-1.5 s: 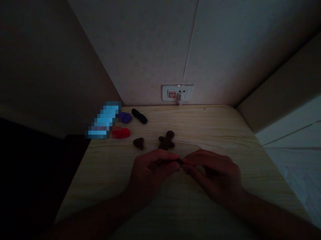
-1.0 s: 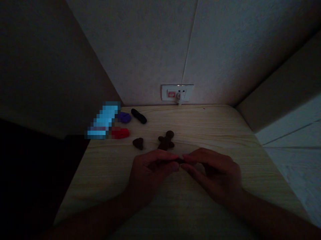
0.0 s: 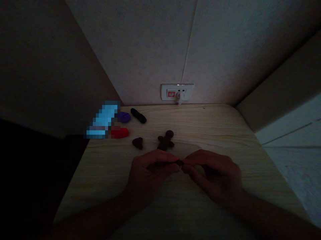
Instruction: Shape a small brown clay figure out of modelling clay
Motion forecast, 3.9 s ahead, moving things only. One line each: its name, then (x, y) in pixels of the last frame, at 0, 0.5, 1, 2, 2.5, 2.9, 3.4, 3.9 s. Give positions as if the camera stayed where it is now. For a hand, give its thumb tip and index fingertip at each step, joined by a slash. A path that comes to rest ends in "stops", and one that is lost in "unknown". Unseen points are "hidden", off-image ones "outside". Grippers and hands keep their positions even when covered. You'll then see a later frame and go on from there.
right hand: (184, 168)/(182, 167) (184, 168)/(181, 165) (183, 170)/(179, 167) (183, 168)/(181, 162) (182, 172)/(181, 165) (182, 171)/(180, 167) (181, 170)/(182, 167) (180, 174)/(177, 167)

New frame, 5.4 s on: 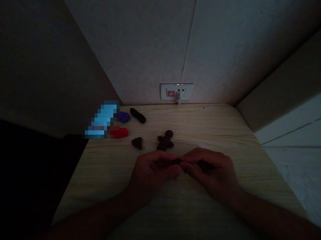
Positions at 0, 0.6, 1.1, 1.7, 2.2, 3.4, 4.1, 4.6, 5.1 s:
small brown clay piece: (177, 162) (178, 161) (179, 163) (180, 166) (178, 170) (178, 167) (180, 166) (179, 168) (179, 171)
left hand: (183, 169)/(180, 161) (181, 166)/(180, 158) (181, 167)/(182, 159) (180, 166)/(177, 165) (180, 168)/(176, 168) (184, 176)/(178, 165) (181, 169)/(179, 164) (184, 172)/(181, 167) (185, 175)/(180, 171)
right hand: (181, 165)/(181, 165) (182, 166)/(180, 165) (182, 165)/(181, 164) (181, 167)/(179, 165) (179, 174)/(179, 169) (180, 169)/(175, 161) (182, 170)/(181, 164) (182, 170)/(183, 169) (180, 171)/(183, 169)

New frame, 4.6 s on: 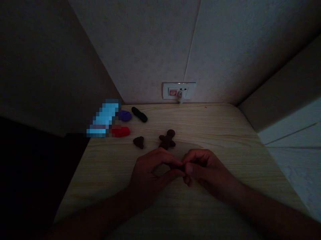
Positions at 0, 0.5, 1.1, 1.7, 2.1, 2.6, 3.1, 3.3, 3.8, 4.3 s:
left hand: (186, 172)/(183, 167) (188, 175)/(183, 171) (187, 173)/(183, 168) (184, 168)/(182, 166) (188, 174)/(186, 173) (183, 168)/(183, 164) (185, 172)/(184, 171) (188, 173)/(185, 172) (181, 166)/(181, 161) (185, 172)/(185, 171)
right hand: (185, 169)/(186, 169) (183, 171)/(185, 169) (184, 163)/(185, 169) (182, 167)/(187, 168) (186, 169)/(188, 170) (181, 170)/(188, 170) (182, 169)/(186, 170) (184, 165)/(187, 170) (181, 168)/(185, 166) (185, 170)/(188, 168)

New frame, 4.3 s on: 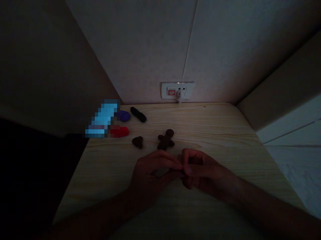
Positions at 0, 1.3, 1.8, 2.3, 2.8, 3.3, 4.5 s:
small brown clay piece: (180, 171) (181, 163) (182, 165) (181, 161) stops
left hand: (184, 172)/(184, 171) (182, 164)/(184, 164) (182, 165)/(180, 162) (181, 167)/(179, 160) (181, 166)/(179, 160) (177, 163)/(178, 161) (177, 167)/(180, 162)
right hand: (183, 170)/(187, 168) (181, 171)/(179, 156) (181, 173)/(181, 167) (182, 168)/(184, 161) (180, 172)/(181, 164) (181, 170)/(181, 166) (180, 170)/(181, 162)

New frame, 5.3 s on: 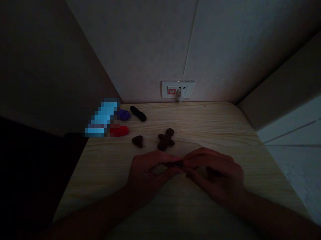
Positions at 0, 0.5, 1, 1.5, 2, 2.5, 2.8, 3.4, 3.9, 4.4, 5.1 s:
left hand: (183, 170)/(182, 161) (181, 168)/(184, 162) (181, 169)/(184, 164) (182, 172)/(183, 166) (181, 166)/(181, 160) (178, 164)/(180, 159) (179, 165)/(180, 160) stops

